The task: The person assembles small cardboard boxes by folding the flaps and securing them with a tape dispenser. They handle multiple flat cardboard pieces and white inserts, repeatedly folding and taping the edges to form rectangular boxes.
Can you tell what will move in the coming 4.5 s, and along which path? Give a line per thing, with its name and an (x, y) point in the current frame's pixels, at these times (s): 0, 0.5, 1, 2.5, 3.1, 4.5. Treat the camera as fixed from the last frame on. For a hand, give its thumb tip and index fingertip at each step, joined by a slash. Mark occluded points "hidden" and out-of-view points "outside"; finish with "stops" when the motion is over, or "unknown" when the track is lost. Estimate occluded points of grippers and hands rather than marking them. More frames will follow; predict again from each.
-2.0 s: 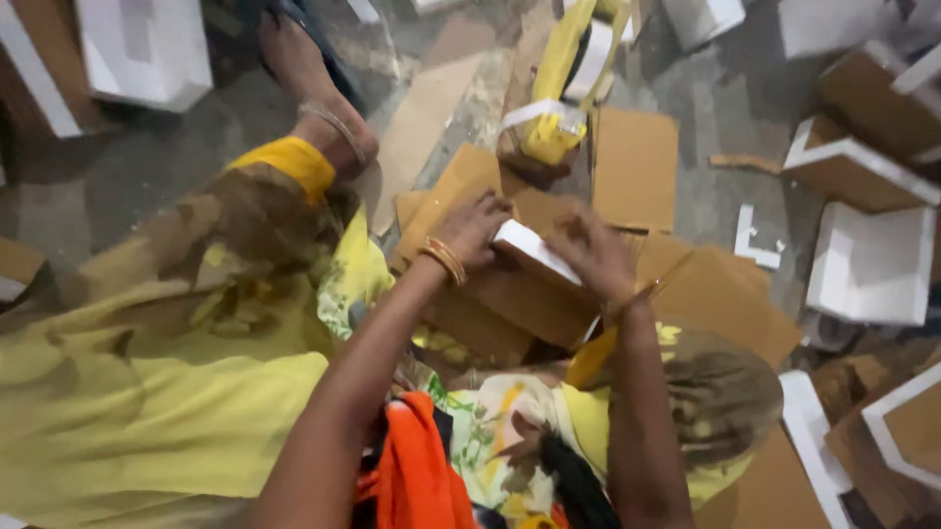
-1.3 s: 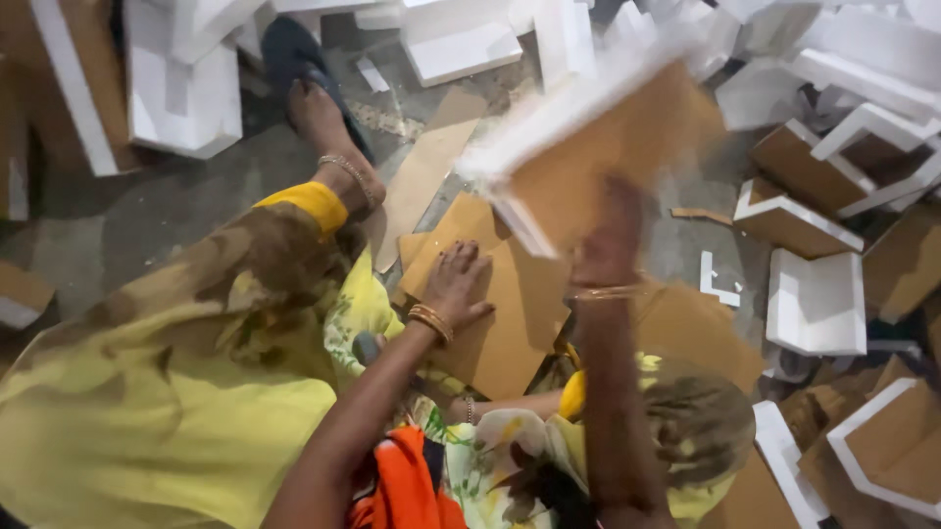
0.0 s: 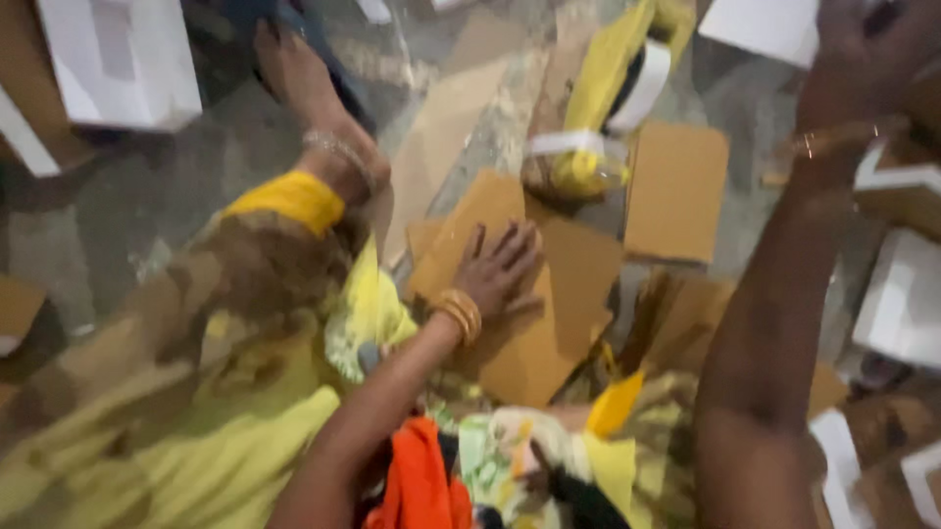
white L-shaped foam insert: (765, 26) (645, 299) (720, 324) (539, 302) (530, 323) (539, 307)
large brown cardboard sheet: (529, 309) (510, 323) (510, 296) (490, 355) (483, 376) (543, 257)
left hand: (537, 302)/(537, 246) (519, 312)/(515, 276) (474, 245)/(459, 224) (459, 284)/(464, 254) (464, 284)/(461, 246) (507, 293)/(516, 260)
right hand: (829, 19)/outside (641, 387)/(695, 357) (687, 397)/(740, 367) (557, 391)/(544, 345) (557, 389)/(532, 356) (598, 268)/(591, 240)

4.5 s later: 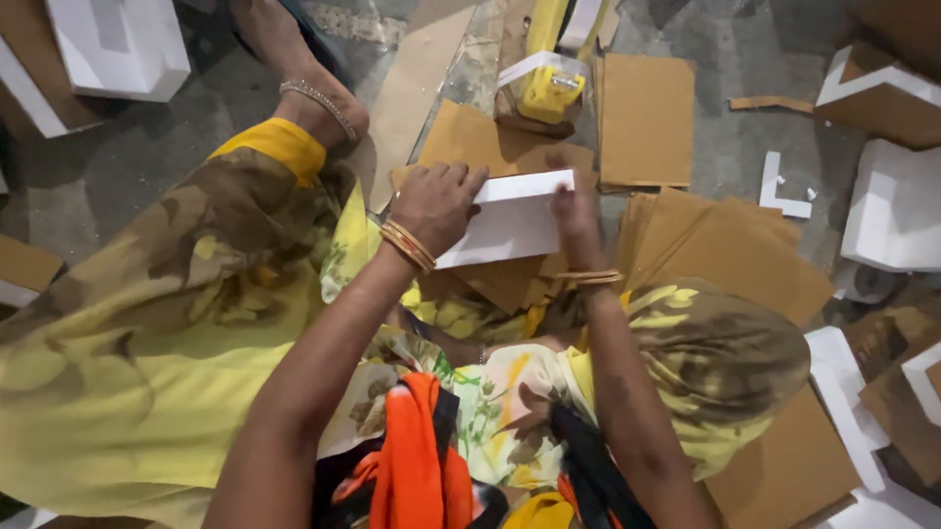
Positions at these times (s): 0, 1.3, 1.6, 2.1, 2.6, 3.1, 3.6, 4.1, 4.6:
white L-shaped foam insert: (507, 217) (497, 215) (504, 211) (504, 206) (503, 211) (503, 210) (500, 207) (498, 207) (495, 185)
small brown cardboard sheet: (647, 121) (647, 121) (647, 121) (644, 106) (662, 74) (647, 89) (700, 31) (475, 286) (467, 240)
left hand: (477, 210)/(480, 174) (480, 204)/(471, 181) (496, 197)/(490, 180) (488, 188)/(489, 177) (501, 198)/(490, 176) (495, 193)/(488, 179) (489, 186)/(486, 178) (499, 212)/(490, 186) (484, 235)/(478, 182)
right hand: (566, 183)/(558, 161) (541, 187)/(541, 164) (601, 149)/(585, 140) (636, 128)/(684, 120) (674, 87)/(686, 87) (660, 102)/(702, 69) (743, 65)/(759, 23) (512, 268)/(497, 259) (484, 227)/(475, 203)

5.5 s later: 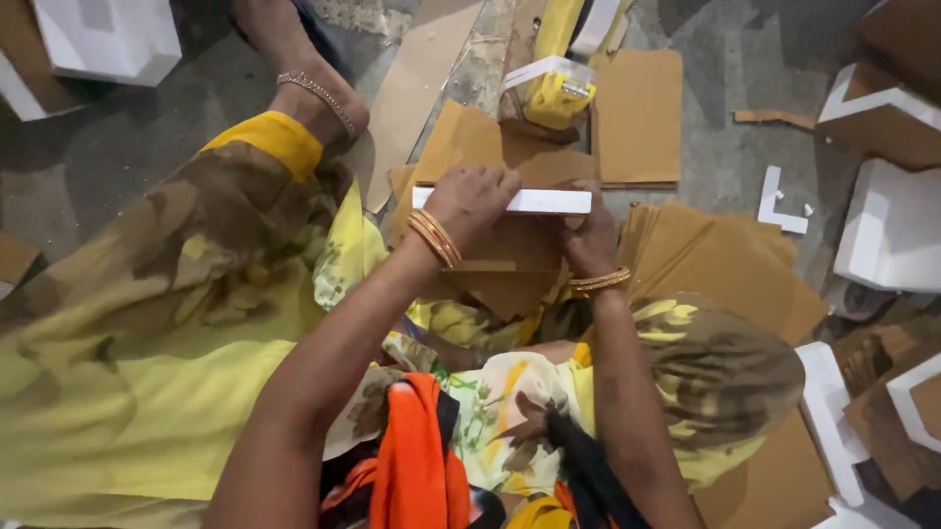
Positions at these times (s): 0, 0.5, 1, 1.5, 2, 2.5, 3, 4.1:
white L-shaped foam insert: (518, 201) (508, 195) (510, 177) (516, 167) (507, 164) (512, 159) (513, 159) (528, 189)
small brown cardboard sheet: (507, 240) (497, 237) (498, 223) (504, 207) (502, 211) (503, 207) (501, 206) (506, 231)
left hand: (495, 199)/(508, 180) (450, 210)/(442, 172) (460, 186)/(459, 161) (500, 167)/(504, 152) (503, 166)/(504, 159) (502, 161)/(503, 153) (496, 169)/(504, 157) (511, 189)/(522, 173)
right hand: (545, 212)/(564, 189) (543, 215)/(560, 186) (544, 190)/(557, 172) (604, 159)/(597, 134) (571, 168)/(570, 170) (557, 194)/(571, 188) (578, 172)/(581, 121) (568, 187)/(567, 179)

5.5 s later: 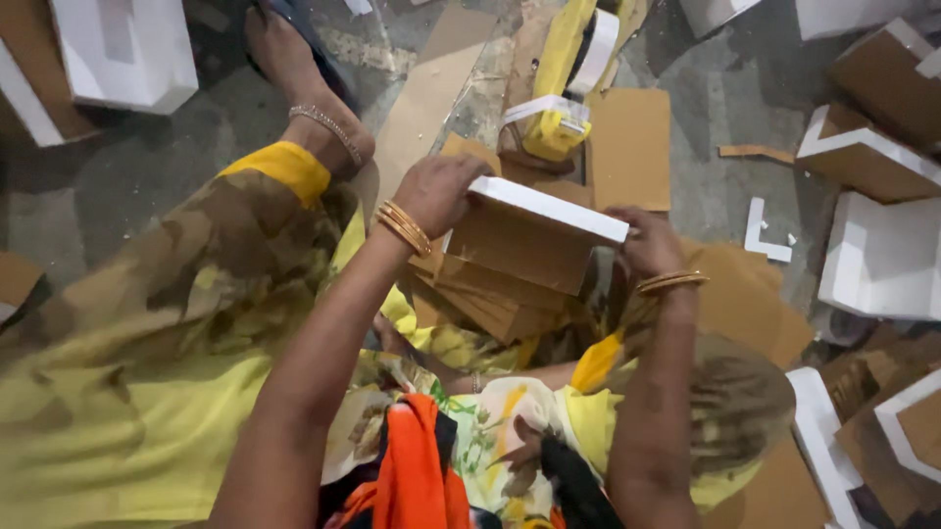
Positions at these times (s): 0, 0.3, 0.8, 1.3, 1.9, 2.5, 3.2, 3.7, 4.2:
white L-shaped foam insert: (544, 209) (551, 208) (592, 203) (594, 196) (581, 192) (558, 231) (558, 231) (561, 225) (636, 144)
small brown cardboard sheet: (526, 245) (530, 248) (577, 239) (582, 232) (563, 240) (547, 265) (550, 268) (551, 266) (639, 205)
left hand: (467, 190)/(487, 173) (469, 195)/(491, 174) (518, 190)/(532, 168) (548, 199)/(536, 171) (510, 200)/(531, 156) (496, 236)/(512, 204) (497, 242)/(503, 211) (491, 233)/(493, 208) (541, 240)/(519, 175)
right hand: (618, 237)/(611, 216) (605, 109)/(597, 118) (531, 219)/(530, 211) (535, 217)/(530, 214) (564, 151)/(589, 108) (533, 198)/(585, 144) (527, 210)/(527, 199) (550, 191)/(560, 186) (645, 216)/(671, 201)

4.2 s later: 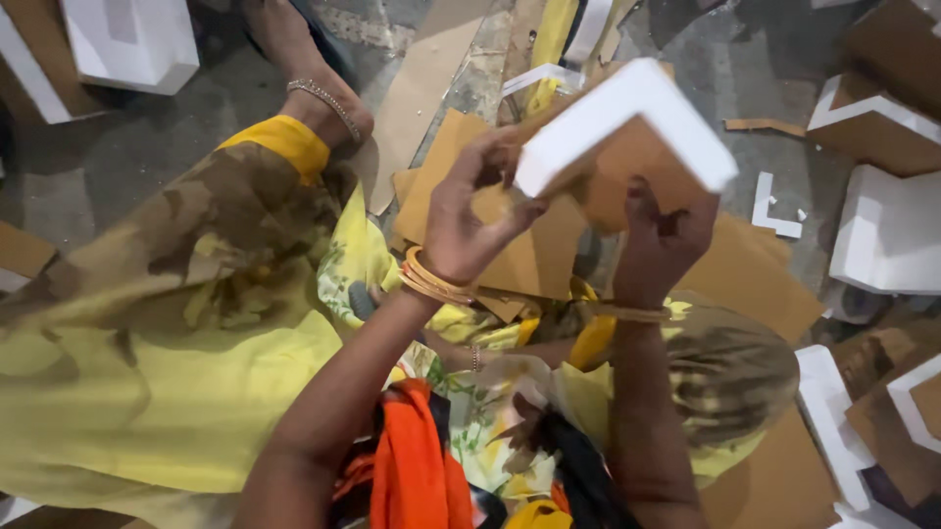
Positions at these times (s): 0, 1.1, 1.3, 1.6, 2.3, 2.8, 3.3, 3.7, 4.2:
white L-shaped foam insert: (629, 110) (503, 172) (509, 147) (514, 141) (516, 144) (511, 161) (507, 159) (514, 147) (516, 151)
small brown cardboard sheet: (632, 173) (496, 218) (502, 201) stops
left hand: (534, 210)/(511, 144) (494, 188)/(513, 151) (503, 166)/(516, 134) (512, 161)/(519, 127) (508, 168)/(513, 130) (501, 182)/(519, 142) (501, 180)/(518, 140) (506, 168)/(522, 132) (509, 174)/(521, 131)
right hand: (640, 186)/(666, 170) (581, 128)/(579, 131) (551, 196)/(550, 190) (550, 190)/(551, 191) (547, 192)/(553, 196) (533, 230)/(565, 186) (547, 204)/(543, 209) (537, 208)/(532, 209) (545, 197)/(542, 201)

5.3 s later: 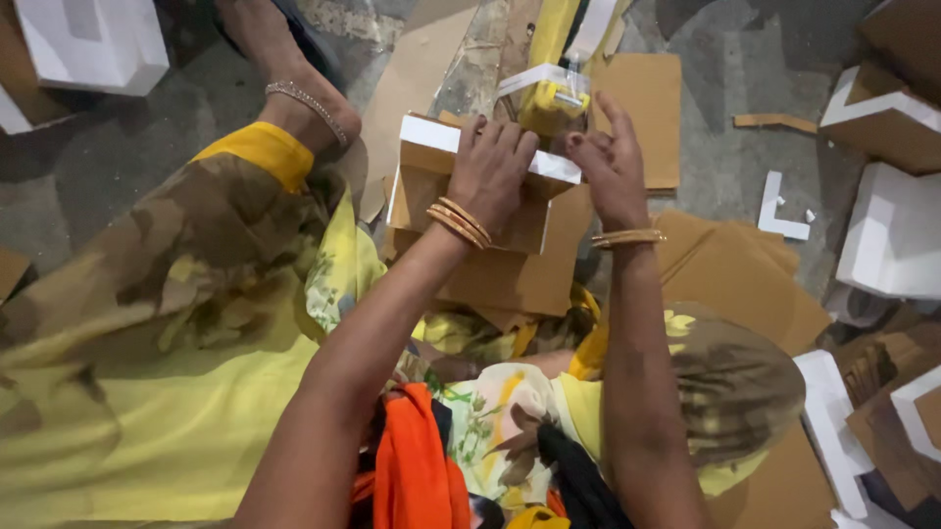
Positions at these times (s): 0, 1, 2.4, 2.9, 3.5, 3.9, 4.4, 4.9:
white L-shaped foam insert: (493, 151) (491, 181) (595, 169) (598, 164) (589, 167) (578, 190) (568, 203) (565, 218)
small brown cardboard sheet: (478, 206) (475, 228) (560, 215) (585, 210) (566, 216) (556, 235) (549, 243) (550, 259)
left hand: (517, 165)/(531, 140) (510, 199)/(521, 180) (521, 167)/(528, 137) (545, 168)/(531, 135) (508, 178)/(532, 129) (495, 189)/(525, 155) (497, 205)/(516, 177) (489, 224)/(504, 191)
right hand: (576, 144)/(597, 100) (548, 178)/(546, 159) (550, 185)/(549, 179) (535, 188)/(532, 183) (566, 133)/(595, 86) (557, 140)/(595, 84) (540, 159)/(580, 92) (533, 181)/(529, 155)

